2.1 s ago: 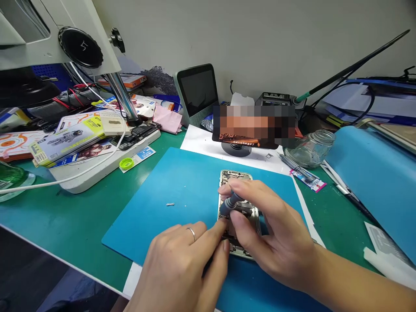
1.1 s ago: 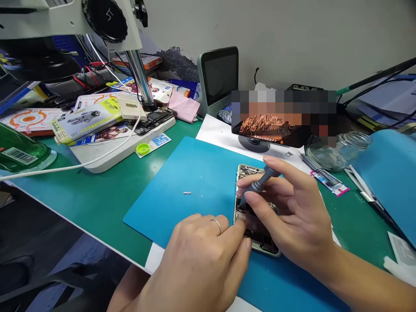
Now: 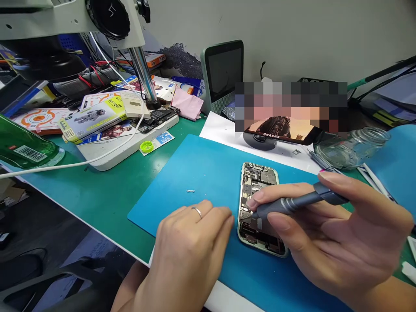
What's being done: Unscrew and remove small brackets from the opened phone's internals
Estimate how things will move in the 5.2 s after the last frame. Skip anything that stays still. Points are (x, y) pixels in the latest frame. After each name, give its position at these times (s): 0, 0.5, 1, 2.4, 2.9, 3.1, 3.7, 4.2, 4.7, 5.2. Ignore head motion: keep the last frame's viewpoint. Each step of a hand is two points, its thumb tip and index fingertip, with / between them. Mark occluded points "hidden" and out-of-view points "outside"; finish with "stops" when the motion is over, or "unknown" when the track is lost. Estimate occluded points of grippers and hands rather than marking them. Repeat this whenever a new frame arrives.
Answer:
gray precision screwdriver: (292, 204) (285, 204) (281, 201) (275, 200) (275, 201) (274, 201) (274, 202) (277, 204) (287, 194) (274, 191)
left hand: (224, 213)/(231, 216) (213, 204)/(222, 206) (181, 186)/(187, 183) (190, 193)/(198, 200) (191, 192)/(193, 196) (186, 185)/(190, 188) (188, 187)/(193, 188) (190, 188)/(192, 195) (193, 189)/(194, 193) (192, 189)/(196, 192)
right hand: (271, 211)/(326, 177) (267, 213)/(316, 177) (265, 207)/(301, 169) (266, 207)/(286, 168) (261, 206)/(279, 167) unknown

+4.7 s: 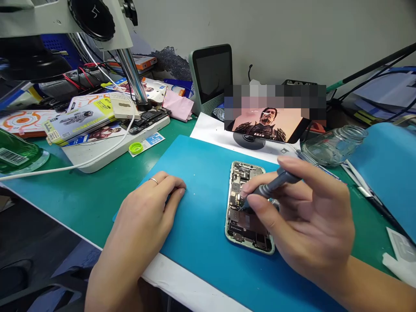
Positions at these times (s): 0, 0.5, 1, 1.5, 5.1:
gray precision screwdriver: (266, 188) (257, 185) (256, 183) (256, 186) (301, 226)
left hand: (181, 188)/(183, 193) (180, 188)/(184, 192) (224, 239)/(240, 228) (239, 240)/(246, 218) (171, 177)/(172, 163)
right hand: (252, 199)/(277, 160) (246, 192)/(257, 157) (248, 191)/(261, 155) (252, 195)/(270, 157) unknown

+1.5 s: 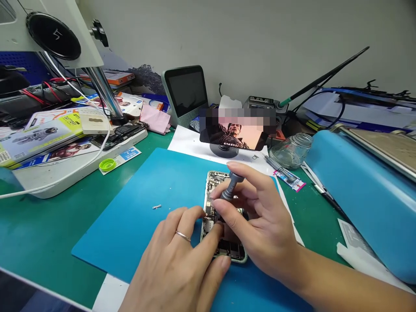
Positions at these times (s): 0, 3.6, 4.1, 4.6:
gray precision screwdriver: (228, 192) (266, 226) stops
left hand: (214, 250)/(220, 225) (144, 192)/(146, 176) (139, 192)/(144, 175) (135, 193)/(141, 183)

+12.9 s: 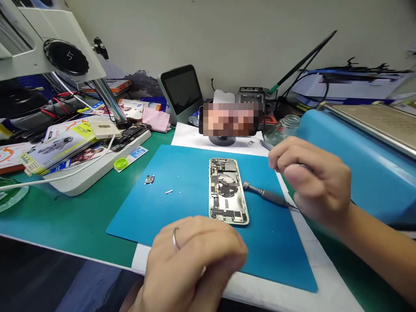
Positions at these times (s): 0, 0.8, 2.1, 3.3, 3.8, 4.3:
gray precision screwdriver: (269, 196) (269, 196) (279, 191) (268, 155) (259, 161) (260, 168)
gray precision screwdriver: (302, 167) (264, 170) (256, 165) stops
left hand: (229, 241)/(245, 254) (217, 227)/(219, 210) (219, 233)/(220, 213) (218, 290)/(236, 285) unknown
right hand: (278, 164)/(284, 185) (265, 166)/(273, 179) (273, 187)/(267, 195) (259, 160)/(257, 136) (256, 160)/(256, 130) (258, 168)/(263, 144)

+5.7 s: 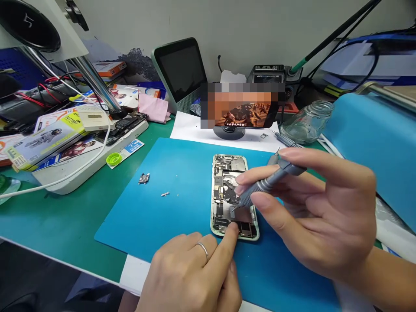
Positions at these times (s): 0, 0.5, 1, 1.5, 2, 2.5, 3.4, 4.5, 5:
gray precision screwdriver: (263, 185) (252, 198) (247, 200) (248, 199) (245, 207) (242, 207) (245, 197) (244, 203) (246, 206)
left hand: (220, 249)/(238, 223) (221, 246)/(237, 228) (222, 247)/(236, 226) (221, 247)/(237, 227) (220, 248)/(237, 232) (221, 246)/(237, 235) (224, 249)/(236, 227) stops
right hand: (253, 195)/(273, 155) (246, 207)/(251, 171) (245, 208)/(245, 176) (246, 210)/(247, 174) (243, 221)/(240, 190) (245, 220)/(236, 193) (242, 209)/(243, 170) (250, 217)/(248, 181) (251, 220)/(247, 190)

